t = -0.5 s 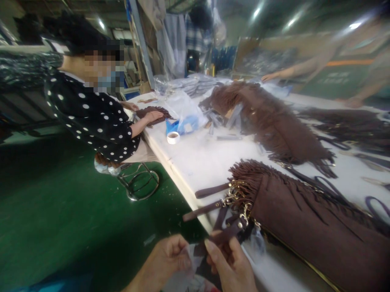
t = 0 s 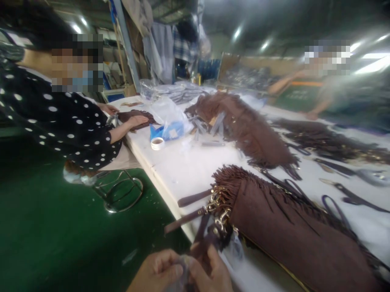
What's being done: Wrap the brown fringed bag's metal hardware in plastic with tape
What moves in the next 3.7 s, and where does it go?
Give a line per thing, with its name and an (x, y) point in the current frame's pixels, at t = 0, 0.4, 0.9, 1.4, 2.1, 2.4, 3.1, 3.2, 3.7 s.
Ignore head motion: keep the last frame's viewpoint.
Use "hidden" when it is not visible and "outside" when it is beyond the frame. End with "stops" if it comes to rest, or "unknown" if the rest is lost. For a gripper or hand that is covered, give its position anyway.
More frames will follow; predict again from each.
small clear plastic sleeve: (182, 272) (179, 254) (177, 237) (197, 242) (221, 226) (222, 222) (218, 221) (218, 221) (222, 223)
brown wrist strap with gold clasp: (205, 245) (200, 236) (194, 226) (202, 237) (220, 239) (222, 237) (220, 237) (220, 237) (223, 240)

